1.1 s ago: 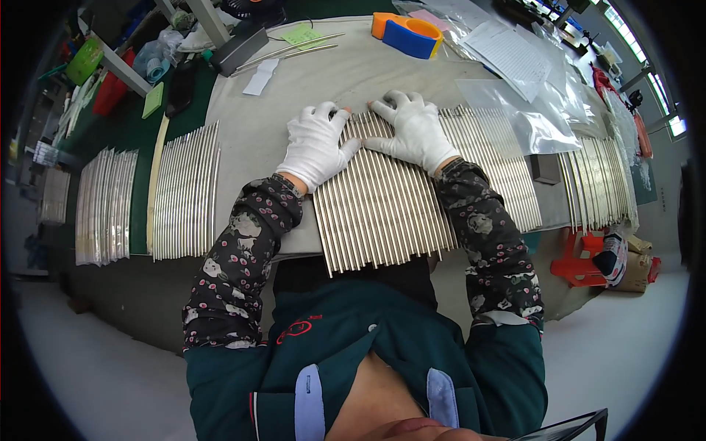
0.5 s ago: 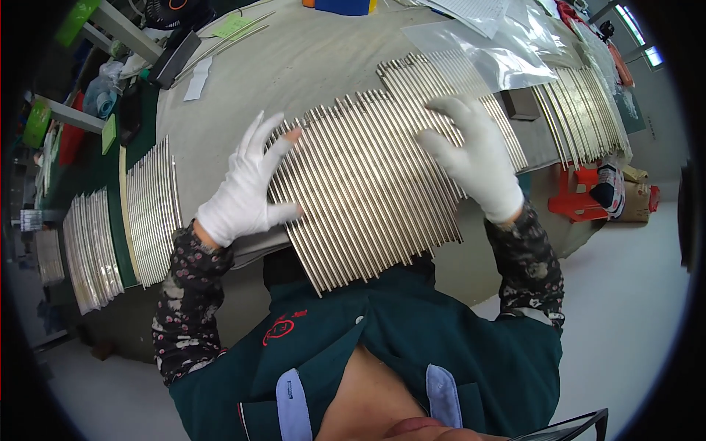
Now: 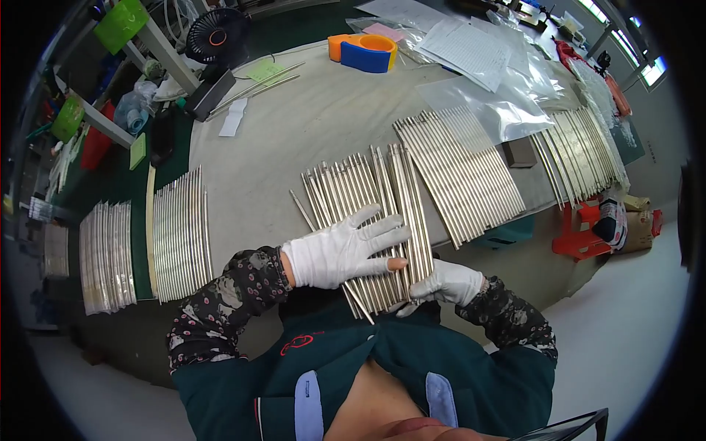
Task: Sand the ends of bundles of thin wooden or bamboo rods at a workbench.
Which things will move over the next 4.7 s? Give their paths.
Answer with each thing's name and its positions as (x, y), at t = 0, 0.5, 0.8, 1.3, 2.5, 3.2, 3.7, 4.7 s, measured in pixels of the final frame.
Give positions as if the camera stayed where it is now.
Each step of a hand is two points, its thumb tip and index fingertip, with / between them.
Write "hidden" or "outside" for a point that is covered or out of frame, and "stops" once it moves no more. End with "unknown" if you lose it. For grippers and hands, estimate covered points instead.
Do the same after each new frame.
bundle of thin shiny rods: (370, 226) (412, 149) (383, 107) (357, 119) (359, 131) (352, 141) (362, 131) (378, 89)
dark brown sanding block: (518, 152) (518, 152) (518, 152) (518, 152) (340, 39) (302, 63) (330, 19) (299, 32)
left hand: (361, 270)/(405, 263) (417, 172)/(416, 122) (401, 140)/(394, 96) (394, 119)/(368, 63) (394, 88)/(378, 47) (406, 83)/(389, 42) (398, 82)/(374, 46) (416, 85)/(414, 46)
right hand: (407, 293)/(383, 275) (456, 140)/(430, 178) (347, 124)/(347, 51) (338, 129)/(343, 52) (389, 74)/(395, 21) (367, 78)/(367, 23) (366, 83)/(366, 31) (404, 64)/(369, 16)

